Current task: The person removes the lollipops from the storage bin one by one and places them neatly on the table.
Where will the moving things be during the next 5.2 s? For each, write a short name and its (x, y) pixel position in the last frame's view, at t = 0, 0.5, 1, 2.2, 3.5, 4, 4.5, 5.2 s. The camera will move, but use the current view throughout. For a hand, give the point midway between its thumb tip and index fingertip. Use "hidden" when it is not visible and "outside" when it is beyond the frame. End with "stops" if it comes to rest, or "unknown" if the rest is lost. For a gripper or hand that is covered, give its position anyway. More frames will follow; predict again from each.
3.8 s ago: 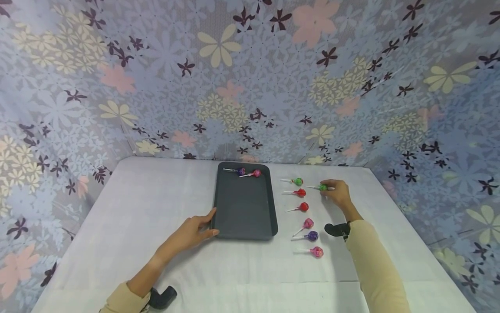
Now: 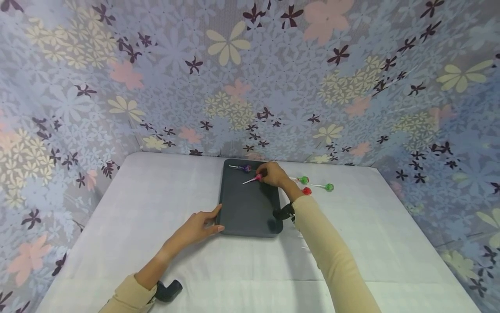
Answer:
pink lollipop: (257, 177) (257, 174) (261, 173) (273, 175) (294, 183) (311, 188) (326, 191) (331, 196)
right hand: (264, 177) (264, 175) (268, 173) (279, 175) (301, 183) (317, 187) (332, 191) (338, 196)

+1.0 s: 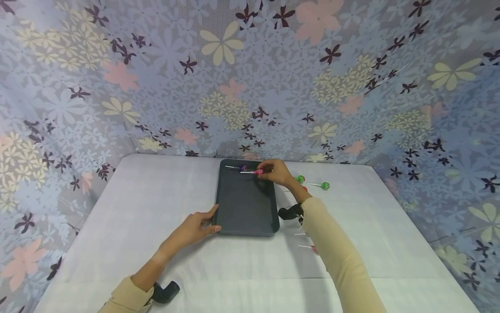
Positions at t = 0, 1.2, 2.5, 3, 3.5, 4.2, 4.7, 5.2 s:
pink lollipop: (257, 172) (269, 174) (290, 182) (306, 186) (322, 189) (326, 194) stops
right hand: (264, 173) (275, 175) (297, 182) (313, 185) (327, 189) (334, 194) stops

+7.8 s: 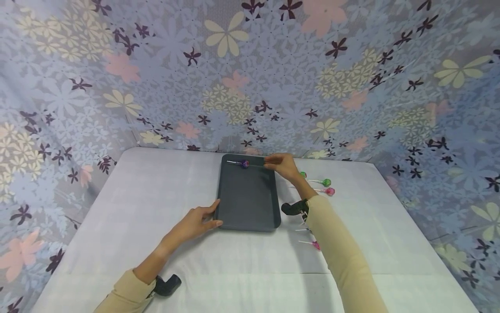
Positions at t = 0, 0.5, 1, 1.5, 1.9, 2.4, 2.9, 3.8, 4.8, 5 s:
purple lollipop: (243, 163) (243, 163) (243, 163) (242, 164) (239, 167) (240, 169) (243, 164) (245, 168) (270, 178) (279, 182)
right hand: (271, 162) (262, 159) (255, 161) (250, 164) (246, 167) (247, 169) (250, 166) (253, 169) (277, 179) (286, 183)

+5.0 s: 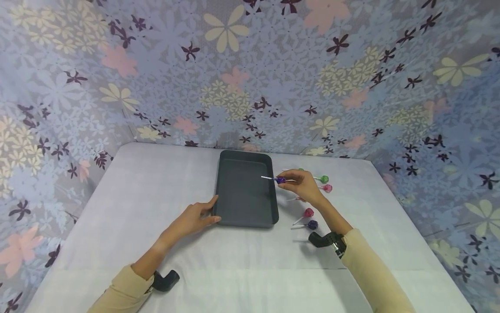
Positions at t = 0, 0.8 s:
purple lollipop: (278, 180) (317, 190)
right hand: (285, 181) (321, 191)

